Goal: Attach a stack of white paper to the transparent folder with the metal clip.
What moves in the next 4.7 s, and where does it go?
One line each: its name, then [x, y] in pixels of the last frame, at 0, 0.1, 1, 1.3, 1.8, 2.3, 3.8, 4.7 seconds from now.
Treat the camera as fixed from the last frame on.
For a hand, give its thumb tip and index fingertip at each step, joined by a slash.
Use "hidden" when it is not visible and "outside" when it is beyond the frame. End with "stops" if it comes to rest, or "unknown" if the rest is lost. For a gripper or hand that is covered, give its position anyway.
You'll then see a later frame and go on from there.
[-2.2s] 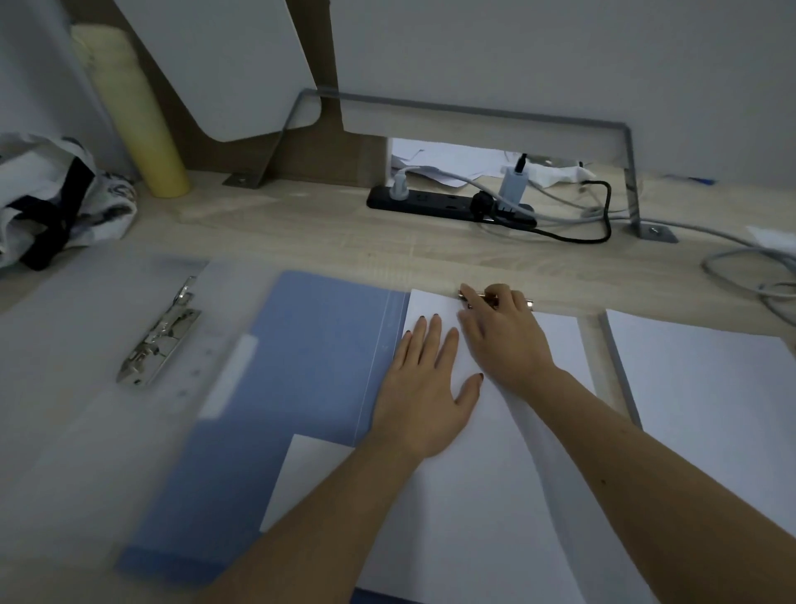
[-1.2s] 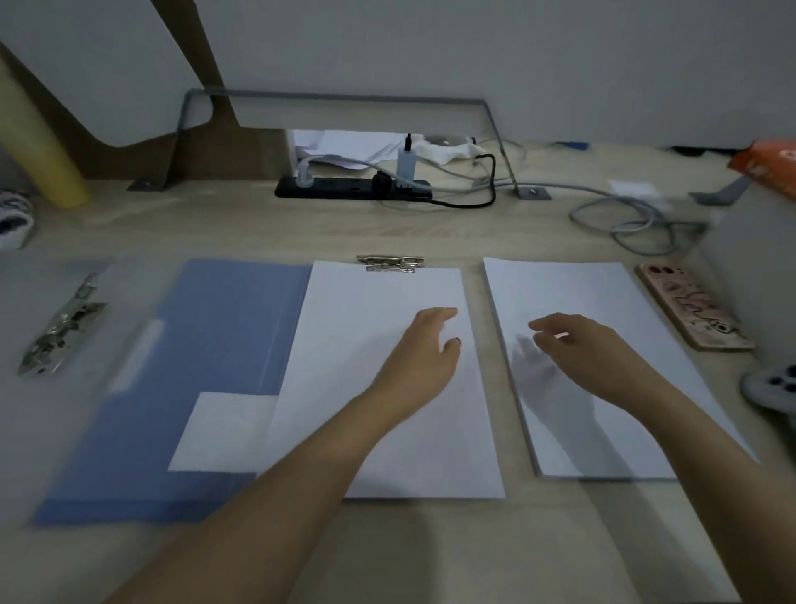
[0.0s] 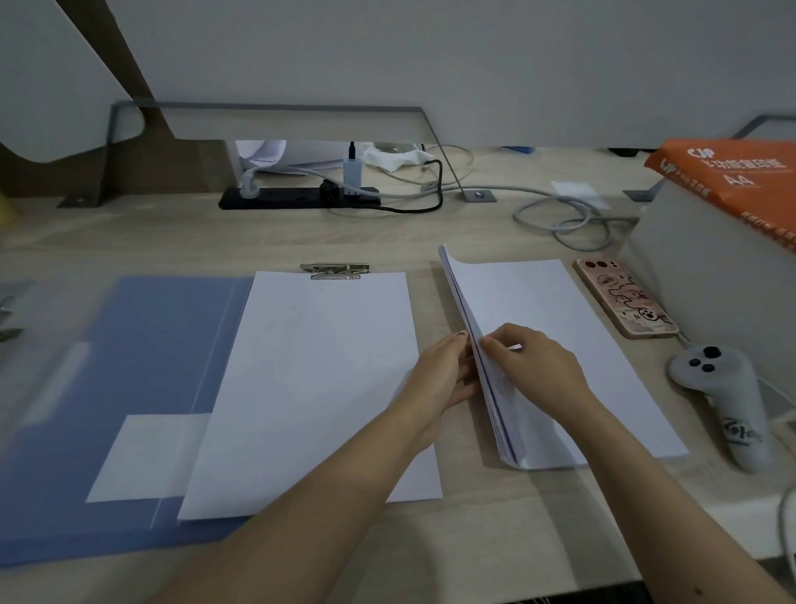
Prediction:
transparent folder with metal clips: [211, 386] [211, 386] [211, 386] [211, 386] [211, 386] [61, 502] [41, 497] [37, 497]
thin stack of white paper: [560, 355] [558, 354] [469, 288] [287, 293] [119, 359] [92, 379] [84, 394] [90, 396]
left hand: [471, 335]/[494, 336] [471, 339]/[494, 340] [388, 293]/[394, 268] [193, 298]/[213, 279] outside outside outside outside
right hand: [483, 333]/[480, 343] [491, 332]/[490, 349] [545, 300]/[554, 272] [367, 305]/[348, 281] [189, 359]/[184, 338] [152, 372]/[161, 353] [161, 389]/[140, 393] [165, 389]/[153, 399]

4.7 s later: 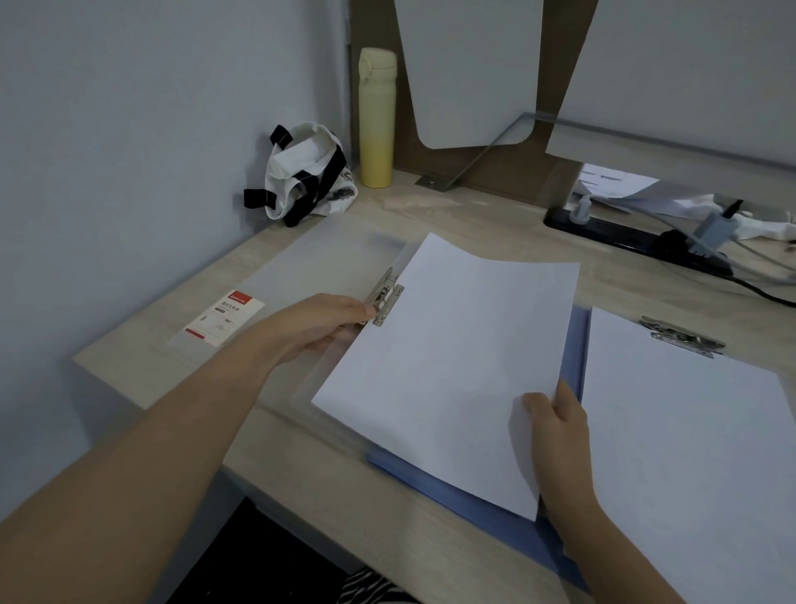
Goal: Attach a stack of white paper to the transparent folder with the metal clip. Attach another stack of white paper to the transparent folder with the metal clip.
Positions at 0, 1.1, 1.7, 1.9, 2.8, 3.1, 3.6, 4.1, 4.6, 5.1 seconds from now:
transparent folder with metal clips: [361, 411] [608, 383] [744, 470] [725, 466] [635, 438] [637, 442] [646, 441] [680, 503] hidden hidden
blue folder: [466, 504] [466, 504] [466, 504] [466, 504] [510, 423] [536, 440] [482, 363] [552, 361] [627, 460] [579, 437]
thin stack of white paper: [460, 367] [614, 403] [769, 484] [743, 476] [651, 447] [655, 451] [664, 451] [708, 526] hidden hidden
left hand: [377, 308]/[382, 324] [634, 223]/[656, 227] [635, 428]/[624, 419] [621, 409]/[609, 431] [479, 371]/[455, 352] [484, 375]/[492, 381] [412, 285]/[437, 293] [439, 308]/[466, 319] [514, 400]/[509, 352] [416, 351]/[414, 307]
right hand: [528, 396]/[518, 400] [626, 334]/[572, 327] outside outside [788, 480]/[758, 468] [785, 482]/[759, 472] [795, 488]/[785, 458] [776, 475]/[774, 454] [735, 466]/[708, 435] [685, 400]/[665, 382]

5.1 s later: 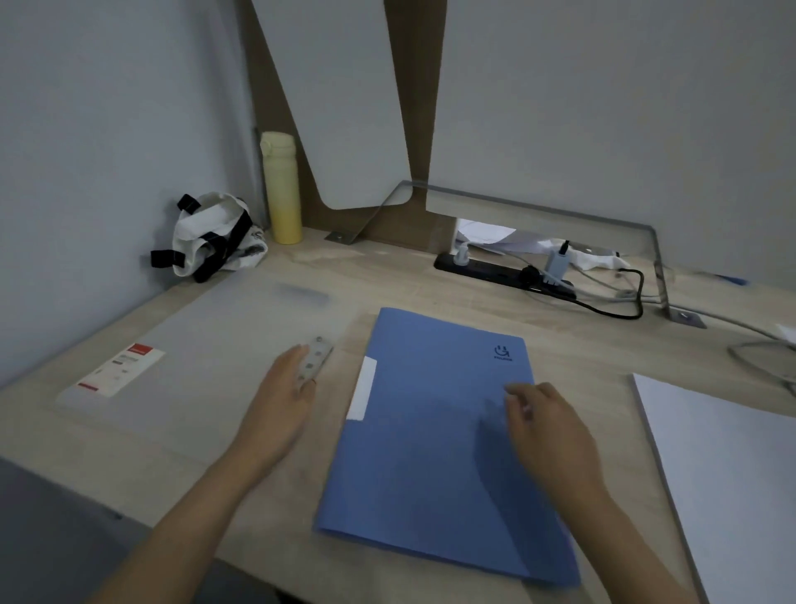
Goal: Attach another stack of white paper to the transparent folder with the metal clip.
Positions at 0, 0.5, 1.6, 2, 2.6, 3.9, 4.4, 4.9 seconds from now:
second transparent folder with metal clips: [218, 361] [193, 370] [497, 425] [459, 414] [322, 356] [546, 421] [407, 378] [408, 407]
blue folder: [445, 436] [445, 436] [445, 436] [437, 436] [301, 382] stops
left hand: [309, 378]/[308, 341] [166, 380]/[135, 356] [375, 405]/[373, 376] [342, 396]/[360, 380] [228, 331]/[236, 326] [447, 411]/[441, 447] unknown
right hand: [511, 390]/[504, 380] [289, 394]/[311, 391] [585, 457]/[562, 431] [520, 435]/[525, 428] [368, 394]/[380, 388] [664, 362]/[630, 317] [395, 376]/[398, 334] [391, 428]/[394, 373]

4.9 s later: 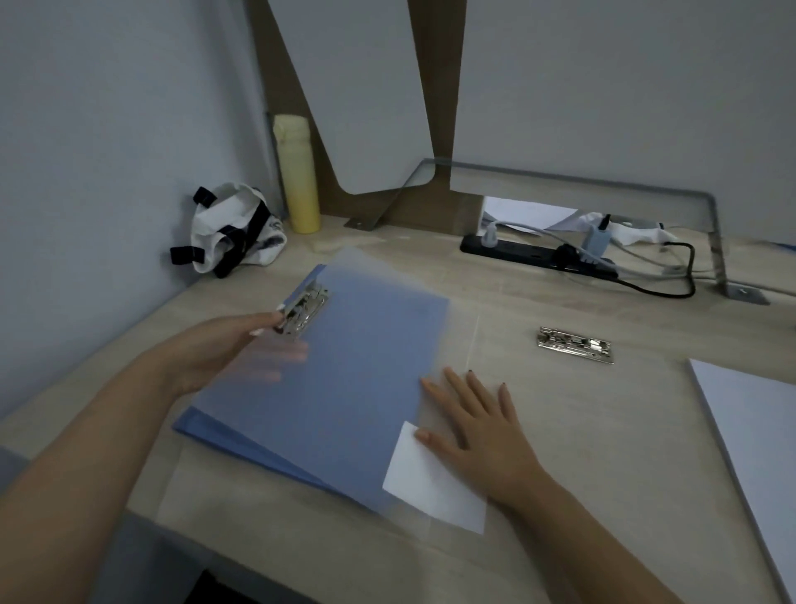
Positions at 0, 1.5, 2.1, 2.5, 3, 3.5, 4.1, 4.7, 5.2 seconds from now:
second transparent folder with metal clips: [442, 405] [443, 402] [454, 404] [467, 404] stops
left hand: [283, 317]/[298, 338] [288, 303]/[317, 328] [326, 285]/[320, 306] [490, 353]/[476, 318] [544, 407]/[536, 361] [545, 400]/[531, 357] [550, 398]/[533, 349] [559, 400]/[537, 354] [608, 404]/[587, 370]
right hand: [426, 429]/[424, 368] [427, 433]/[435, 368] [434, 427]/[434, 368] [572, 423]/[565, 379] [611, 426]/[601, 382] [587, 363]/[593, 339] [557, 342]/[548, 333] [659, 339]/[654, 324] outside

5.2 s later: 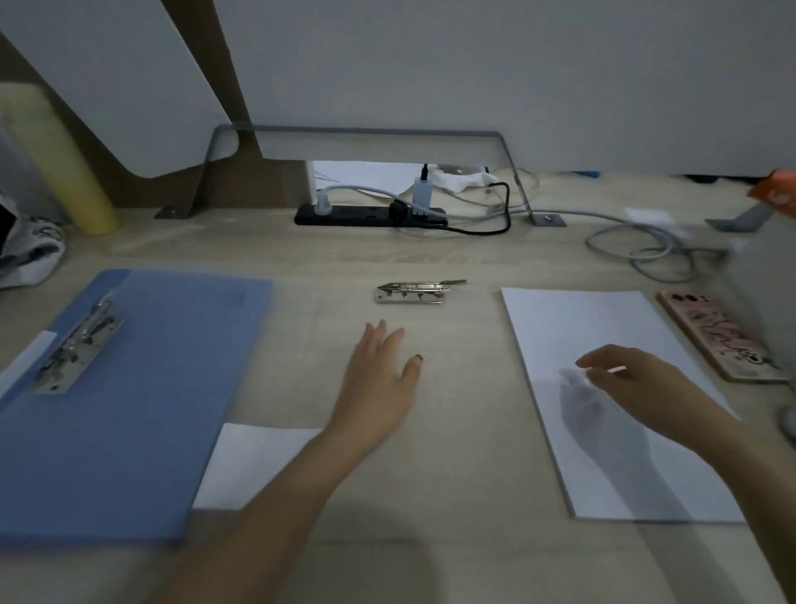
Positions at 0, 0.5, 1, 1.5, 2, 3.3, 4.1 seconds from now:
second thin stack of white paper: [616, 392] [637, 395] [656, 398] [654, 398] [655, 397] [645, 398] [644, 394]
left hand: [414, 351]/[401, 322] [546, 363]/[558, 365] [601, 373]/[581, 339] [592, 378]/[573, 342] [588, 377]/[571, 342] [570, 399]/[547, 346] [569, 378]/[580, 368]
right hand: [588, 369]/[573, 366] [583, 374]/[575, 374] [595, 355]/[579, 379] [592, 360]/[575, 376] [591, 361]/[576, 374] [622, 373]/[605, 347] [567, 366]/[572, 362]

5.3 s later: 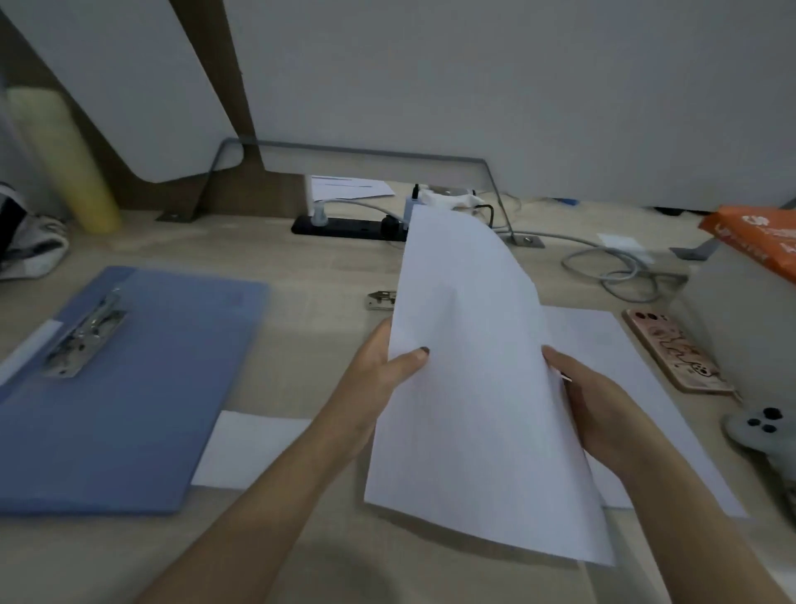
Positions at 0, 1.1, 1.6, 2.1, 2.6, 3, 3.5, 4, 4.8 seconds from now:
second thin stack of white paper: [479, 386] [401, 413] [395, 402] [394, 400] [394, 396] stops
left hand: [424, 349]/[431, 321] [320, 366]/[308, 384] [313, 354]/[300, 371] [313, 353]/[300, 364] [317, 354]/[305, 364] [317, 352]/[303, 347] [371, 365]/[350, 323] [373, 361]/[352, 319] [365, 358]/[352, 315]
right hand: [538, 353]/[512, 363] [471, 379]/[462, 368] [474, 369]/[454, 355] [466, 363]/[473, 349] [468, 362]/[475, 347] [465, 363]/[466, 349] [461, 340]/[456, 337] [425, 292]/[401, 270] [375, 301]/[375, 285]

